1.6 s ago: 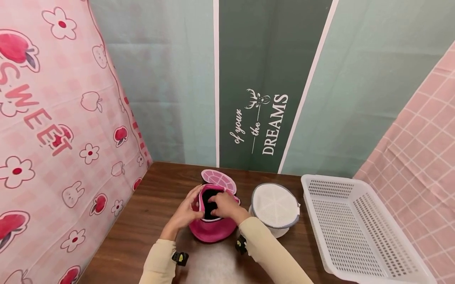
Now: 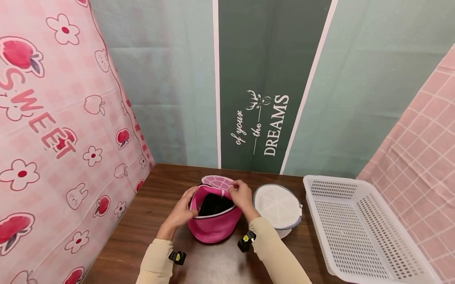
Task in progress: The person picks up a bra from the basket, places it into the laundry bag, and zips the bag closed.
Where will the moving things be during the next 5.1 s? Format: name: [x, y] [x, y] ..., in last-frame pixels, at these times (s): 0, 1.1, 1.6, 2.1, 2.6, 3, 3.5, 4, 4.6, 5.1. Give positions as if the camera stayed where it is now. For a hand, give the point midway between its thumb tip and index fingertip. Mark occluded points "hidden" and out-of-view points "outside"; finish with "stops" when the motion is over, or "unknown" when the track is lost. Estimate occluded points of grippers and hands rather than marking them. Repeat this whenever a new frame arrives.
right hand: [235, 188] [237, 191] [242, 186] [242, 187] [246, 182] [246, 178] [245, 179] [245, 182] [241, 182] [241, 188]

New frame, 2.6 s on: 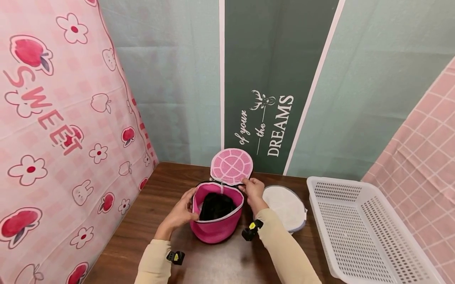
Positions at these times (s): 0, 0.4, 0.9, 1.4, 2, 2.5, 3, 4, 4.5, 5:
right hand: [249, 182] [249, 178] [248, 179] [248, 182] [244, 182] [244, 188] stops

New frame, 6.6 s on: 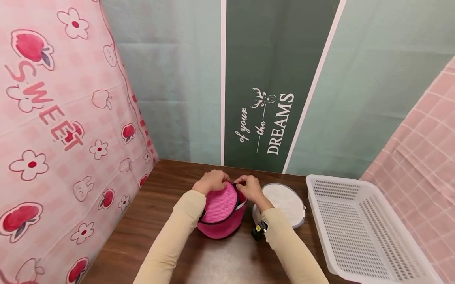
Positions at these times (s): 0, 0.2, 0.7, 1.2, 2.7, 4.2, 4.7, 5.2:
left hand: [232, 184] [230, 186] [229, 185] [225, 184] [202, 180] [220, 176] [237, 180] [236, 186]
right hand: [241, 185] [240, 186] [240, 186] [241, 186] [246, 195] stops

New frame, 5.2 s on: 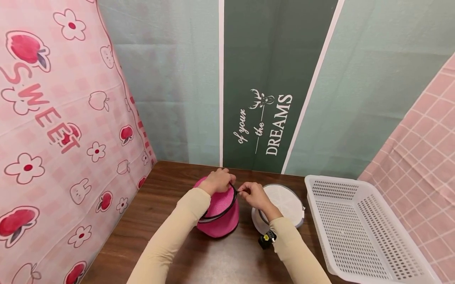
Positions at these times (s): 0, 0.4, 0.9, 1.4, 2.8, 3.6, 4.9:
left hand: [235, 188] [234, 188] [229, 186] [221, 183] [202, 181] [204, 182] [234, 186]

